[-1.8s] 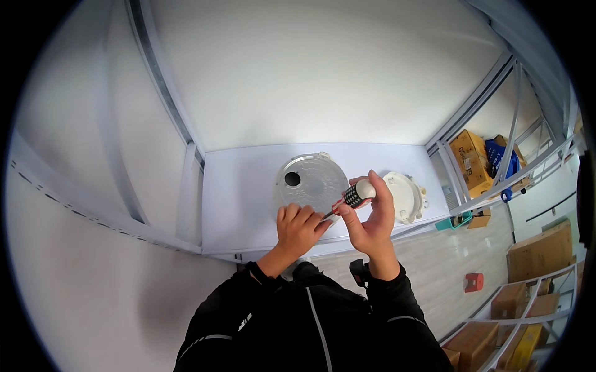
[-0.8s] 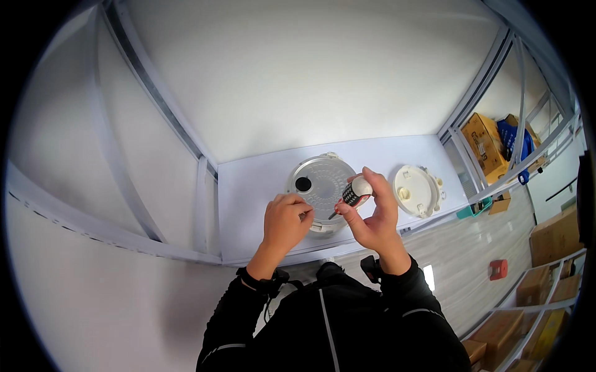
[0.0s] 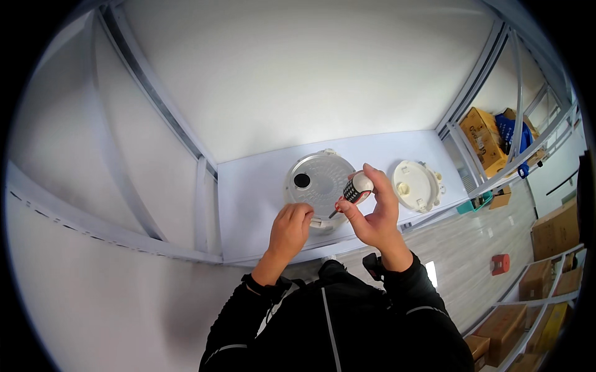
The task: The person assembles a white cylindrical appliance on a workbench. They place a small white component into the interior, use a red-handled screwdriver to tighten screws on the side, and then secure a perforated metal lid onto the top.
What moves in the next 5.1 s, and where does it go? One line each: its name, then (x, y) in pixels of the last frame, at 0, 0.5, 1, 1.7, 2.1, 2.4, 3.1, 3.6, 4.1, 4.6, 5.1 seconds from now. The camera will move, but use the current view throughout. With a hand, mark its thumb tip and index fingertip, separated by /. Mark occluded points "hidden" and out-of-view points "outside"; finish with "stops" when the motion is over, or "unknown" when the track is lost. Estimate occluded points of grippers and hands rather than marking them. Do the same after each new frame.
red-handled screwdriver with white cap: (351, 194) (342, 200) (342, 201) (362, 194) (377, 192) (386, 194) (379, 194) (380, 195) (378, 194) (367, 204) (363, 210)
white cylindrical appliance with perforated metal lid: (320, 187) (320, 187) (320, 187) (326, 188) (335, 187) stops
left hand: (311, 214)/(309, 210) (312, 217)/(312, 211) (304, 217)/(304, 213) (321, 222)/(320, 220) (341, 221)/(339, 218) (332, 219)/(332, 215) (337, 222)/(338, 219) stops
right hand: (340, 203)/(359, 166) (335, 205)/(341, 169) (336, 206)/(344, 169) (358, 195)/(376, 161) (374, 193)/(394, 162) (383, 195)/(403, 165) (375, 196)/(397, 165) (374, 197)/(396, 166) (371, 196)/(395, 165) (358, 214)/(374, 178) (346, 219)/(365, 182)

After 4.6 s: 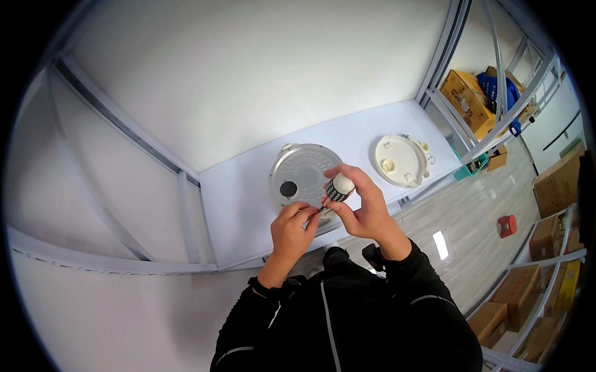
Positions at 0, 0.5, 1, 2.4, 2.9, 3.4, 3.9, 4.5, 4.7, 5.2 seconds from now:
red-handled screwdriver with white cap: (334, 193) (330, 202) (331, 194) (322, 197) (320, 197) (318, 196) (318, 196) (324, 194) (318, 193) (313, 194)
right hand: (329, 205)/(336, 166) (316, 213)/(324, 173) (325, 206)/(328, 170) (317, 207)/(319, 174) (312, 211)/(310, 172) (310, 209)/(309, 173) (313, 210)/(309, 173) (321, 199)/(321, 166) (309, 208)/(311, 168) (316, 203)/(303, 170)

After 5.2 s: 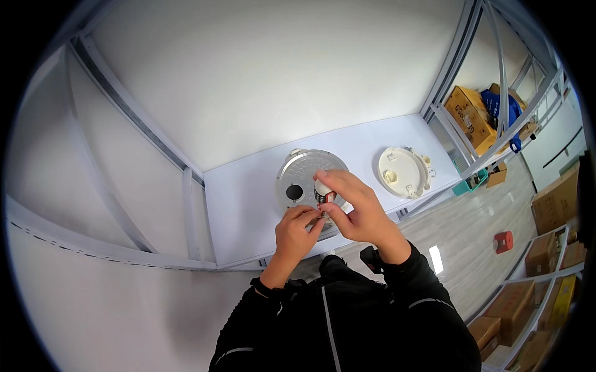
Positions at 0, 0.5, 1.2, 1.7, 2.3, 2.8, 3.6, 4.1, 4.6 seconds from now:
red-handled screwdriver with white cap: (323, 195) (333, 192) (347, 182) (349, 180) (346, 181) (351, 181) (343, 186) stops
left hand: (322, 219)/(319, 215) (323, 219)/(320, 214) (304, 220)/(297, 212) (328, 220)/(317, 216) (311, 211)/(308, 209) (309, 211)/(307, 208) (312, 220)/(311, 217) stops
right hand: (324, 204)/(315, 171) (333, 199)/(332, 166) (346, 189)/(358, 154) (346, 187)/(362, 153) (342, 189)/(356, 156) (347, 189)/(361, 157) (338, 194)/(352, 160) stops

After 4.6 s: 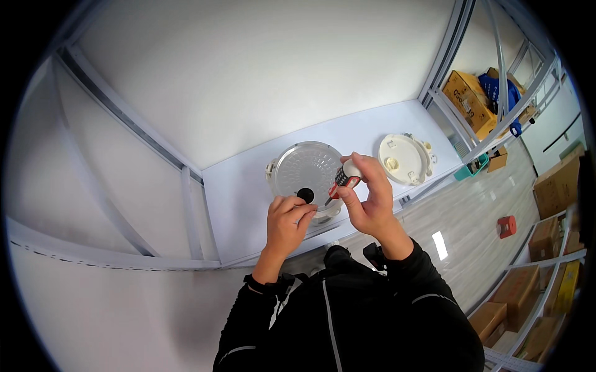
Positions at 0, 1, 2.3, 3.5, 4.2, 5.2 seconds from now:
red-handled screwdriver with white cap: (343, 180) (339, 183) (321, 190) (353, 175) (342, 180) (343, 175)
left hand: (313, 213)/(314, 209) (315, 213)/(315, 208) (315, 213)/(312, 207) (337, 202)/(330, 199) stops
right hand: (338, 189)/(350, 154) (332, 196)/(342, 159) (317, 197)/(319, 165) (352, 183)/(347, 154) (341, 191)/(332, 166) (342, 185)/(337, 151)

